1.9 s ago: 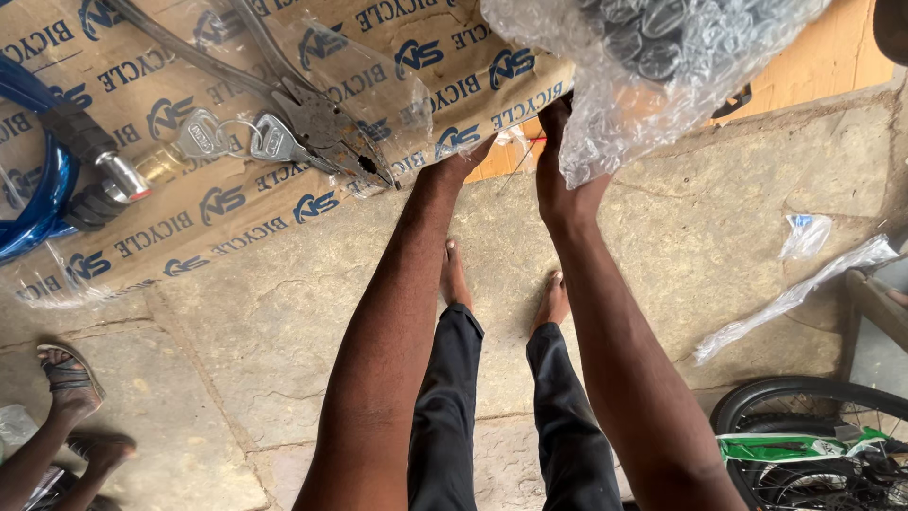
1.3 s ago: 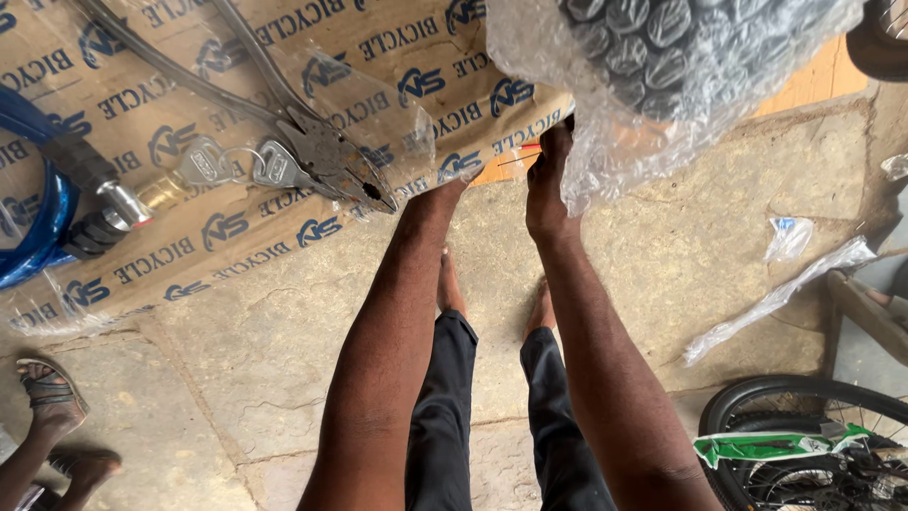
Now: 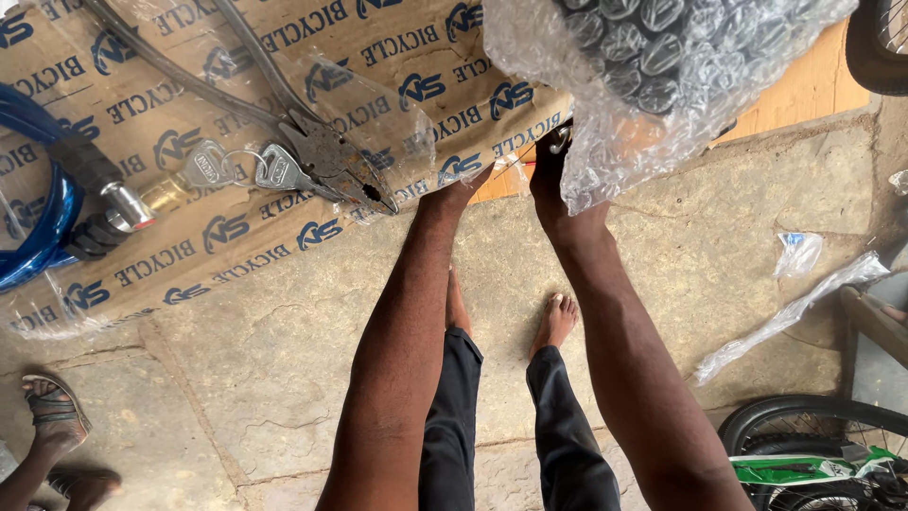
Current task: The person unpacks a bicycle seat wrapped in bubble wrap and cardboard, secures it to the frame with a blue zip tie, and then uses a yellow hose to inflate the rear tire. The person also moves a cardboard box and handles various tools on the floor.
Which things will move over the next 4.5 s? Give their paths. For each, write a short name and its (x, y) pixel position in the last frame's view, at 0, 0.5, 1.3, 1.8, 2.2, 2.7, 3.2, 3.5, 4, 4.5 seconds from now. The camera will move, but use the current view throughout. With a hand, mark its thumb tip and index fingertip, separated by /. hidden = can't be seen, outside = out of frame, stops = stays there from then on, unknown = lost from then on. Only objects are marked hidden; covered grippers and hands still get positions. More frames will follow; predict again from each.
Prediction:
small steel wrench: (559, 139) hidden hidden (575, 144) (512, 149) hidden hidden hidden hidden hidden
left hand: (493, 143)/(480, 121) (493, 145)/(471, 116) (503, 154)/(466, 116) (499, 143)/(477, 116) (494, 133)/(485, 112) (483, 139)/(472, 117) (479, 136)/(464, 112) (485, 139)/(469, 117) (485, 135)/(468, 112) (485, 129)/(469, 105)
right hand: (556, 140)/(548, 145) (535, 208)/(543, 208) (625, 122)/(632, 78) (573, 172)/(569, 161) (490, 184)/(493, 165) (624, 125)/(604, 108) (528, 160)/(536, 138) (599, 199)/(594, 193) (537, 175)/(539, 161) (603, 179)/(595, 164)

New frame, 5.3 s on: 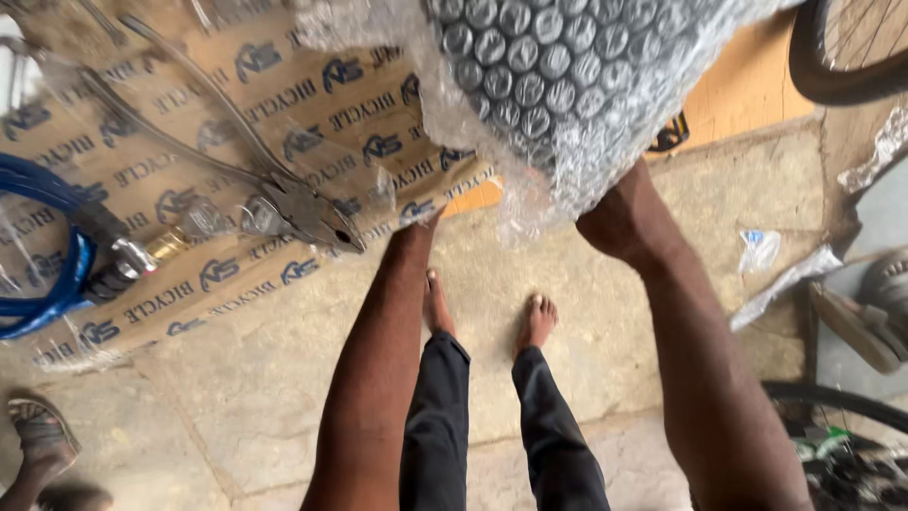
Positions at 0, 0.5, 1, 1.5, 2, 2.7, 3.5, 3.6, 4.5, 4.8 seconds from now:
steel pliers: (278, 187) (278, 187) (278, 187) (278, 187) (278, 187) (295, 144) (319, 81) (424, 173) (625, 303) (588, 162)
left hand: (456, 146)/(440, 125) (455, 169)/(437, 149) (458, 185)/(440, 165) (459, 138)/(441, 118) (367, 352)/(359, 343) (186, 318)/(212, 302) (304, 387)/(276, 387) (371, 357)/(353, 352) (451, 190)/(425, 171) (599, 200)/(601, 184)
right hand: (580, 182)/(556, 158) (572, 215)/(562, 194) (559, 220)/(555, 209) (539, 207)/(537, 182) (456, 311)/(455, 295) (458, 57)/(437, 67) (347, 143)/(380, 140) (447, 202)/(426, 207) (611, 324)/(597, 298) (602, 234)/(584, 185)

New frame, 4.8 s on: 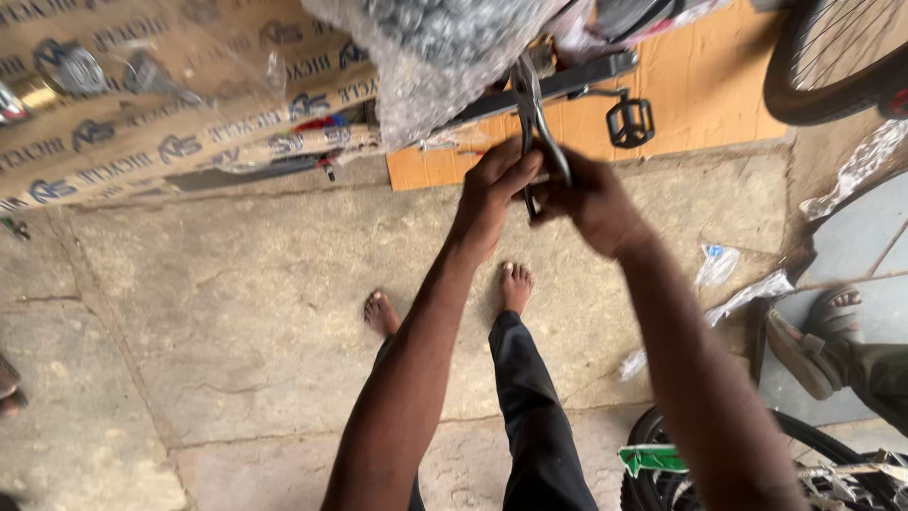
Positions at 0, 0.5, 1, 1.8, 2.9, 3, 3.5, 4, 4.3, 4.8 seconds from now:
steel pliers: (533, 121) (516, 119) (520, 124) (526, 131) (428, 379) (428, 340) (445, 168) (487, 168) (485, 179) (478, 129)
bicycle with wrapped seat and rack: (482, 57) (482, 57) (482, 57) (482, 57) (482, 57) (482, 57) outside outside (495, 14) outside
left hand: (536, 157)/(545, 147) (515, 101)/(548, 79) (545, 91)/(553, 76) (544, 61)/(561, 77) (112, 169)/(3, 97) (111, 186)/(31, 110) (106, 174)/(48, 88) (211, 200)/(157, 156) (167, 173)/(163, 151) (111, 165)/(111, 136)
right hand: (538, 195)/(529, 147) (540, 103)/(500, 116) (520, 154)/(551, 64) (503, 185)/(528, 81) (425, 390)/(424, 369) (424, 381)/(429, 353) (428, 192)/(441, 155) (493, 170)/(486, 182) (488, 136)/(474, 138) (460, 132)/(454, 119)

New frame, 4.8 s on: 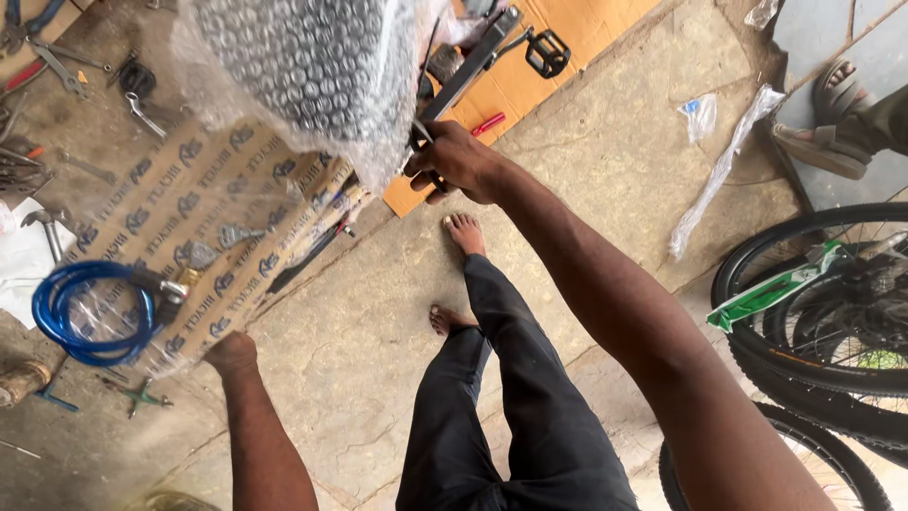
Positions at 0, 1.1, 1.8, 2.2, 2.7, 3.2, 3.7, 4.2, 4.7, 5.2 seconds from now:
steel pliers: (424, 149) (426, 146) hidden hidden hidden hidden hidden hidden hidden (453, 171)
bicycle with wrapped seat and rack: (333, 78) (284, 128) (425, 19) (449, 22) outside outside outside outside outside outside
left hand: (212, 314)/(201, 296) (185, 314)/(170, 297) (242, 287)/(204, 274) (223, 309)/(150, 290) (212, 297)/(167, 282) (188, 300)/(159, 283) (206, 308)/(159, 284) (195, 301)/(158, 284) (154, 311)/(144, 294) (189, 316)/(149, 295)
right hand: (413, 159)/(405, 151) (445, 190)/(430, 154) (434, 125)/(444, 135) (454, 123)/(453, 143) (396, 117)/(388, 135) (421, 121)/(416, 127) (427, 158)/(418, 135) (400, 116)/(401, 139) (425, 123)/(418, 138) (449, 183)/(453, 170)

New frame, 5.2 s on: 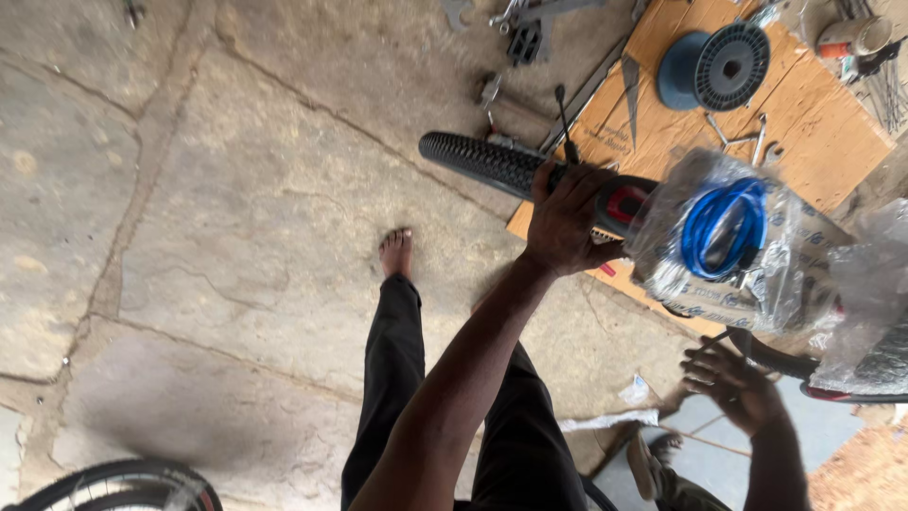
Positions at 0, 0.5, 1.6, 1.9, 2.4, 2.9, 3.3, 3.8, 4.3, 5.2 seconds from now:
steel pliers: (717, 348) (533, 374) (613, 354) hidden hidden hidden hidden hidden hidden hidden
blue cable lock with keys: (724, 230) (724, 230) (733, 223) (733, 210) (829, 455) outside outside outside outside outside
bicycle with wrapped seat and rack: (837, 291) (855, 310) stops
left hand: (643, 248)/(621, 182) (490, 232)/(453, 207) (759, 283)/(785, 234) (743, 289)/(786, 214) (796, 459)/(805, 441) outside outside outside outside outside
right hand: (723, 357)/(696, 335) (530, 395)/(517, 383) (618, 349)/(600, 336) (603, 407)/(592, 398) outside/(891, 482) outside outside outside outside outside

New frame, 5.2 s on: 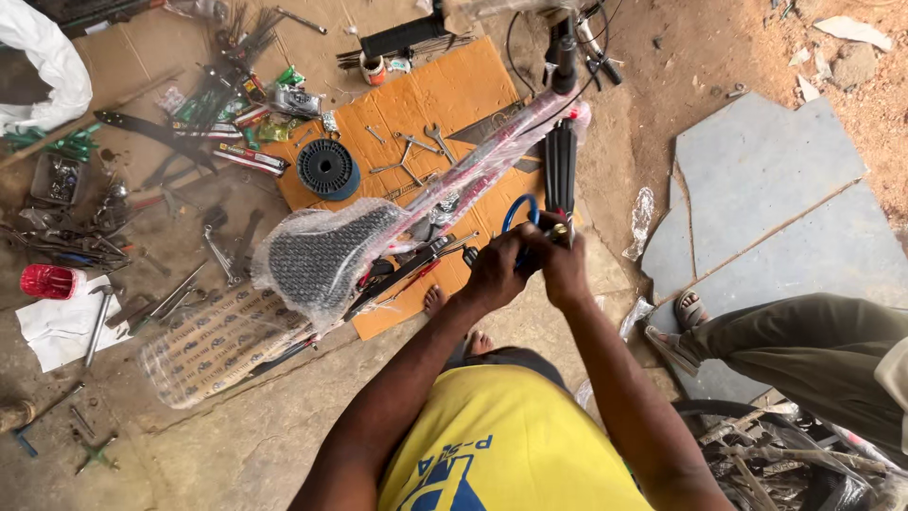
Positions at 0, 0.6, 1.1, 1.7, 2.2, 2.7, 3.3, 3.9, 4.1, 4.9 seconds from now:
blue cable lock with keys: (525, 227) (484, 91) (492, 144) (504, 105) (528, 110) (404, 100) (404, 138) (412, 145) (409, 156) (421, 182)
left hand: (537, 259)/(531, 242) (434, 128)/(428, 112) (451, 174)/(440, 177) (451, 156)/(453, 164) (473, 171)/(469, 172) (406, 239)/(414, 232) (403, 234)/(402, 220) (406, 238)/(403, 220) (412, 237)/(413, 233) (421, 190)/(419, 190)
right hand: (530, 229)/(530, 221) (499, 189)/(500, 177) (500, 229)/(490, 213) (555, 71)/(540, 74) (611, 62)/(596, 76) (474, 66)/(463, 79) (421, 162)/(429, 163) (432, 197)/(424, 186) (420, 181)/(418, 177) (416, 186)/(416, 175)

